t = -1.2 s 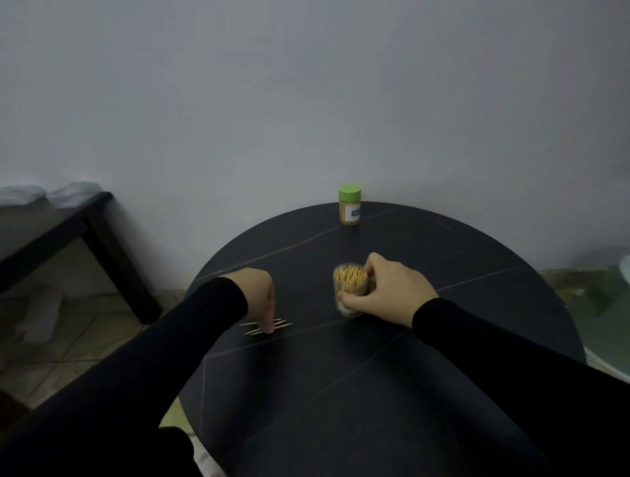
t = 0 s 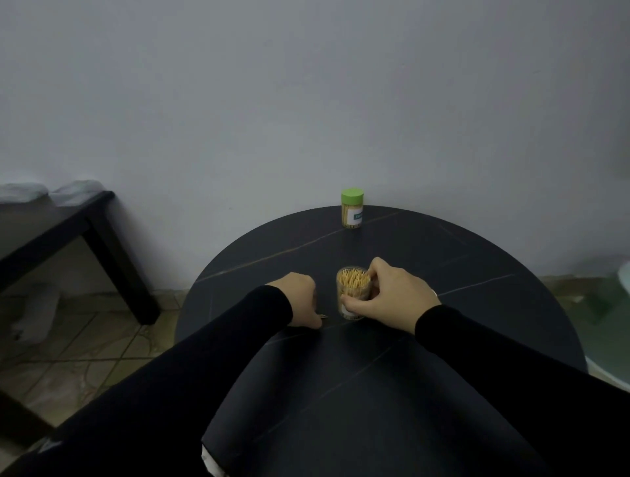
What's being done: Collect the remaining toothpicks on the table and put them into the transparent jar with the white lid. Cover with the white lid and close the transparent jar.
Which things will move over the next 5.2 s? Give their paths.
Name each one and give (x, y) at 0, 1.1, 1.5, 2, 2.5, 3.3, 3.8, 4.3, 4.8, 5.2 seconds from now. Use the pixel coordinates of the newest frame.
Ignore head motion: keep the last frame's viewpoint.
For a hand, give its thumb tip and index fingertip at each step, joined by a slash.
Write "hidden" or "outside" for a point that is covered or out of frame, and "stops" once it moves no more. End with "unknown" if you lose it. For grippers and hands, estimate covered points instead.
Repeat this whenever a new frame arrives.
small bunch of toothpicks: (320, 317) (352, 260) hidden hidden hidden hidden hidden hidden hidden hidden
transparent toothpick jar: (352, 292) (359, 295) (359, 295) (386, 308) (416, 308) (389, 295) (390, 296) (389, 297) (376, 293) (332, 252)
white jar lid: hidden hidden hidden hidden hidden (390, 266) (393, 269) (391, 272) (377, 270) (331, 233)
left hand: (319, 319)/(309, 312) (350, 267)/(364, 248) (356, 262)/(361, 272) (369, 283)/(389, 277) (398, 293)/(412, 277) (400, 274)/(396, 246) (406, 279)/(401, 253) (403, 289)/(402, 254) (392, 296)/(376, 270) (345, 249)/(319, 232)
right hand: (338, 297)/(363, 279) (342, 300)/(368, 284) (342, 301)/(367, 283) (372, 316)/(395, 298) (399, 316)/(424, 299) (379, 300)/(396, 279) (380, 302)/(395, 284) (379, 306)/(394, 287) (376, 307)/(385, 280) (363, 248)/(368, 230)

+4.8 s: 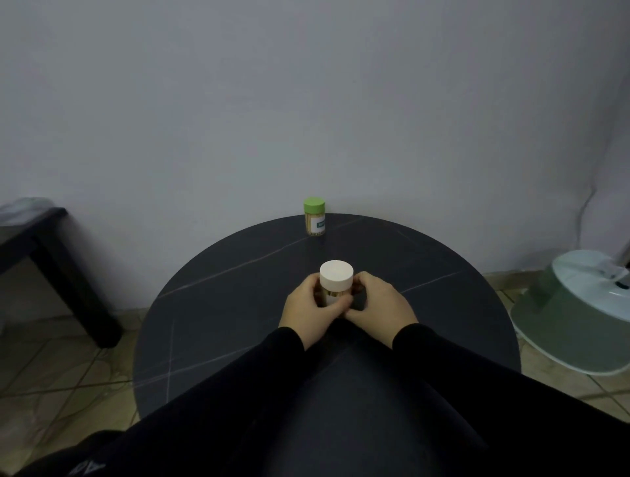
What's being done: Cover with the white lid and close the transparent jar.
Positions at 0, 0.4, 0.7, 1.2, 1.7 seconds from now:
transparent toothpick jar: (336, 296) (295, 260) (291, 240) (297, 212) (300, 205)
white jar lid: (336, 274) (293, 241) (290, 224) (297, 198) (299, 192)
toothpick jar with green lid: (315, 216) (315, 216) (314, 215) (320, 203) (319, 199)
left hand: (350, 298)/(335, 274) (306, 256)/(281, 241) (301, 236)/(281, 225) (306, 211)/(292, 204) (310, 207)/(294, 201)
right hand: (336, 309)/(344, 283) (323, 255)/(329, 237) (313, 230)/(320, 220) (313, 212)/(321, 207) (310, 211)/(323, 207)

